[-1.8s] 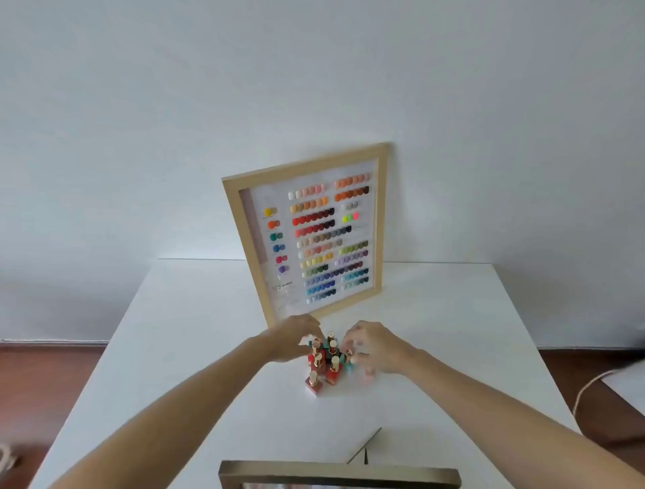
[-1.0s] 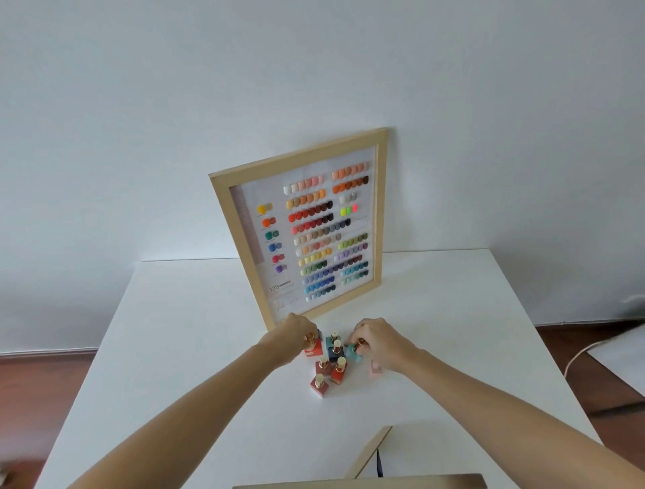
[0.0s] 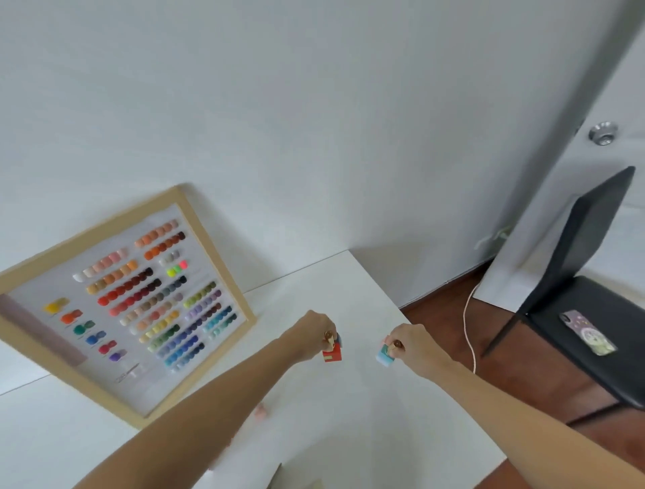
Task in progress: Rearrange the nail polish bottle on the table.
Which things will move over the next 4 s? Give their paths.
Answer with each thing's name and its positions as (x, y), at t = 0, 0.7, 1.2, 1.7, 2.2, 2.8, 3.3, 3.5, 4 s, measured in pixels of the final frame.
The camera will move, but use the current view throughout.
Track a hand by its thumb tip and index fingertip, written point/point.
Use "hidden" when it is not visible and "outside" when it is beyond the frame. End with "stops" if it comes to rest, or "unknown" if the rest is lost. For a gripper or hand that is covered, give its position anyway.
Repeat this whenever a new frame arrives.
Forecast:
red nail polish bottle: (332, 352) (385, 343) stops
red nail polish bottle: (222, 432) (222, 432) (222, 432) (222, 432) (222, 432) (222, 432) (224, 436) (242, 424) (374, 385)
turquoise nail polish bottle: (386, 356) (400, 353) stops
dark blue nail polish bottle: (337, 342) (370, 336) (391, 333) (388, 330) stops
pale pink nail polish bottle: (389, 343) hidden hidden hidden (402, 334) stops
pale pink nail polish bottle: (261, 411) (261, 411) (261, 411) (261, 411) (261, 411) (261, 411) (243, 437) (260, 428) (384, 395)
pair of dusty rose nail polish bottles: (204, 448) (204, 448) (204, 448) (204, 448) (204, 448) (203, 454) (198, 461) (207, 453) (322, 396)
left hand: (326, 342)/(332, 339) (385, 332)/(386, 329) (386, 335)/(393, 322) (289, 354)/(296, 333) (193, 456)/(204, 432) (193, 453)/(203, 444) (184, 461)/(200, 447) (200, 450)/(213, 439) (316, 393)/(319, 393)
right hand: (397, 346)/(390, 344) (408, 345)/(402, 340) (407, 345)/(401, 337) (366, 351)/(359, 341) (256, 414)/(243, 397) (229, 424)/(207, 412) (223, 423)/(219, 421) (248, 408)/(240, 406) (385, 376)/(377, 374)

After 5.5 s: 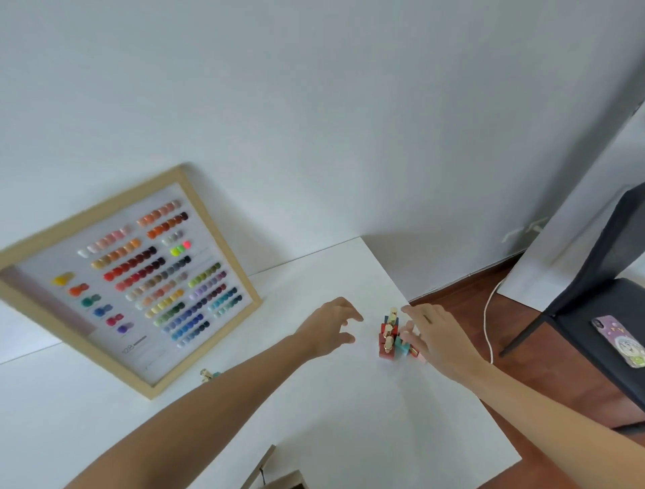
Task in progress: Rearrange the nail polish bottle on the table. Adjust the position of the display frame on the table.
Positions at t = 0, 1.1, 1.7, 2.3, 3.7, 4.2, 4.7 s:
small bronze nail color display frame: (282, 481) (282, 481) (282, 481) (282, 481) (282, 481) (282, 481) outside
turquoise nail polish bottle: hidden (204, 382) (209, 386) (366, 372) (402, 356) stops
dark blue nail polish bottle: hidden (211, 391) (246, 392) (403, 376) hidden (416, 381) (416, 381)
left hand: (354, 337)/(361, 319) (193, 376)/(200, 372) (198, 375)/(202, 373) (364, 364)/(365, 359) (368, 364)/(373, 338) outside/(186, 457) outside
right hand: (404, 334)/(403, 312) (213, 381)/(203, 378) (260, 378)/(251, 382) (416, 370)/(411, 375) (411, 368)/(401, 355) (309, 475)/(298, 440) outside

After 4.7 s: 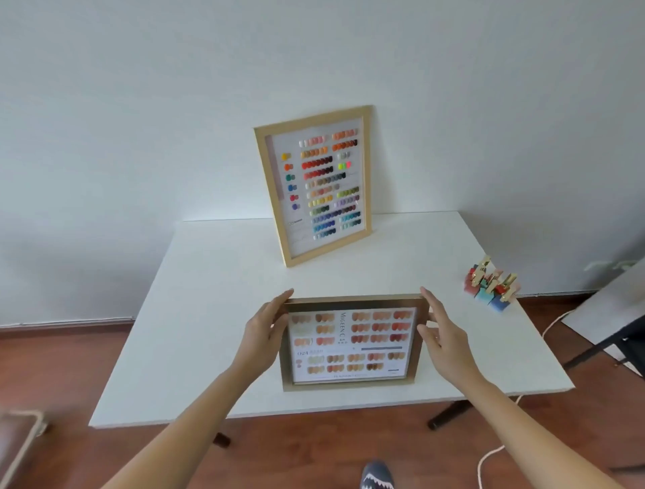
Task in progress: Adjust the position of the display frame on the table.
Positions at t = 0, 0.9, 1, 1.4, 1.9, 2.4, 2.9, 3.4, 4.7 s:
small bronze nail color display frame: (351, 343) (280, 316) (258, 313) (197, 292) (187, 281) (189, 283) (183, 281) stops
left hand: (283, 315)/(293, 292) (192, 323)/(196, 292) (166, 323)/(170, 291) (96, 305)/(100, 276) (97, 288)/(102, 261) (102, 289)/(100, 261) (143, 252)/(119, 226) (268, 216)/(255, 189) (278, 195)/(272, 161)
right hand: (417, 323)/(419, 289) (333, 277)/(321, 243) (312, 272)/(297, 239) (245, 251)/(227, 221) (235, 247)/(218, 221) (233, 249)/(219, 219) (261, 237)/(254, 201) (361, 212)/(360, 178) (371, 184)/(372, 147)

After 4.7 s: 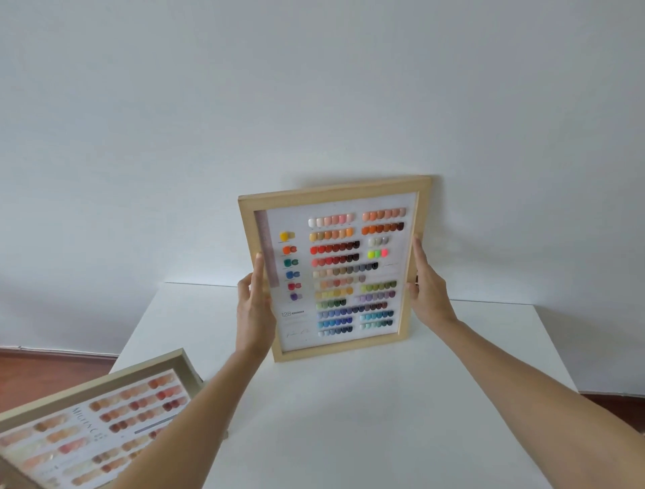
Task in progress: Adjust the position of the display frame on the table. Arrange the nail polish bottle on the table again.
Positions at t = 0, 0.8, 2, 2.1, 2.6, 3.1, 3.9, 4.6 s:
large light wooden nail color display frame: (338, 270) (355, 254) (333, 251) stops
pale pink nail polish bottle: hidden hidden outside outside outside outside outside (641, 470)
pair of dusty rose nail polish bottles: hidden hidden (573, 479) (573, 479) (573, 479) (580, 480) (565, 487) outside
left hand: (269, 295)/(259, 254) (283, 265)/(281, 226) (535, 446)/(540, 405) (559, 470)/(563, 431) (591, 484)/(606, 464) (587, 477)/(596, 474) (559, 474)/(564, 473) (553, 480)/(560, 472)
right hand: (411, 282)/(418, 235) (424, 276)/(438, 233) outside outside outside outside outside (627, 452)/(625, 456)

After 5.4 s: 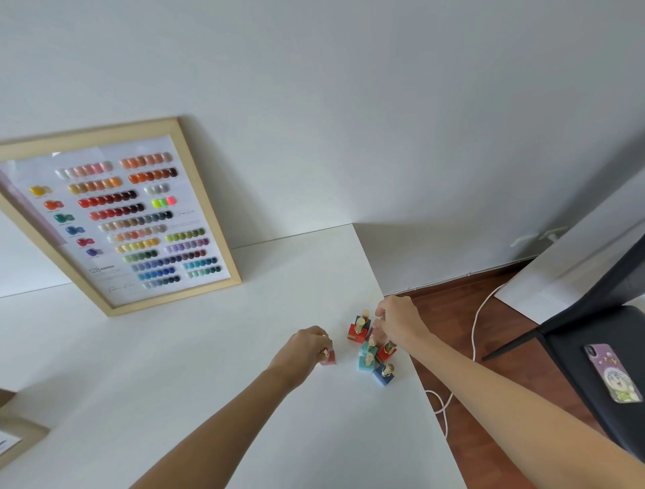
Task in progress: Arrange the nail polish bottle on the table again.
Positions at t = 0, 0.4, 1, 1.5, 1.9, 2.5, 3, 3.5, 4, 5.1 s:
red nail polish bottle: (358, 332) (358, 332) (358, 332) (358, 332) (358, 332) (358, 332) (358, 332) (360, 332) (347, 341) (310, 343)
red nail polish bottle: (386, 351) (386, 351) (386, 351) (386, 351) (386, 351) (386, 351) (386, 351) (385, 352) (391, 324) (320, 356)
pale pink nail polish bottle: (377, 336) (378, 300) (342, 235) (335, 231) (340, 235) (340, 228) stops
pale pink nail polish bottle: (379, 326) (378, 290) (342, 227) (335, 223) (336, 221) stops
pair of dusty rose nail polish bottles: (328, 356) (321, 301) (325, 235) (325, 222) stops
left hand: (323, 349)/(330, 346) (316, 299)/(322, 296) (318, 236)/(327, 234) (325, 228)/(326, 210) (325, 240)/(321, 230) (329, 238)/(323, 233) (333, 286)/(330, 275) (358, 327)/(365, 321) (347, 326)/(348, 320) (309, 355)/(317, 327)
right hand: (381, 317)/(379, 309) (386, 280)/(382, 279) (354, 223)/(347, 226) (341, 218)/(336, 217) (342, 229)/(345, 227) (346, 232)/(347, 235) (382, 275)/(376, 270) (402, 346)/(387, 341) (406, 320)/(401, 311) (326, 344)/(323, 336)

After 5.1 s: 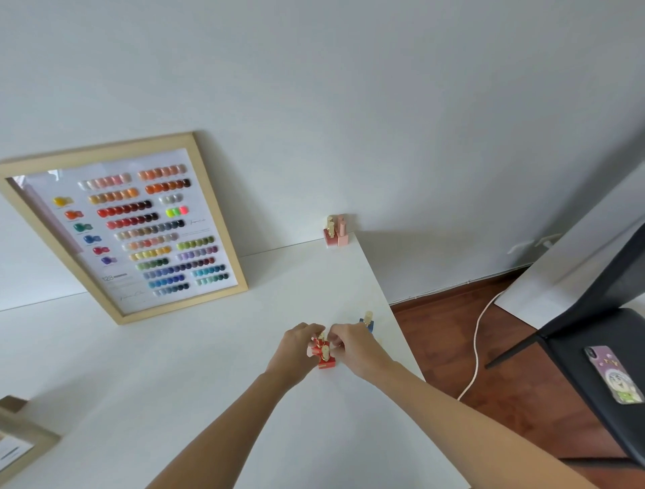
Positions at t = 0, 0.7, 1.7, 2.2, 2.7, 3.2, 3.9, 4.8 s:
red nail polish bottle: (316, 346) (325, 350) (310, 328) (304, 261) (308, 239) (307, 232) (307, 232) (310, 226)
red nail polish bottle: (326, 358) (326, 361) (311, 338) (304, 267) (308, 244) (307, 239) (310, 241) (313, 235)
turquoise nail polish bottle: hidden (372, 351) (347, 334) (324, 256) (317, 239) (317, 236) (320, 230) (320, 230)
turquoise nail polish bottle: hidden (372, 363) (347, 343) (324, 259) (317, 238) (317, 237) (323, 239) (323, 239)
left hand: (317, 355)/(323, 329) (324, 354)/(332, 330) (305, 333)/(310, 327) (298, 262)/(302, 257) (300, 243)/(306, 236) (303, 239)/(302, 224) (319, 248)/(308, 246) (330, 270)/(318, 258)
right hand: (334, 344)/(330, 337) (384, 336)/(372, 339) (357, 332)/(351, 332) (333, 252)/(329, 253) (331, 229)/(319, 233) (324, 227)/(320, 230) (336, 246)/(341, 236) (361, 259)/(363, 249)

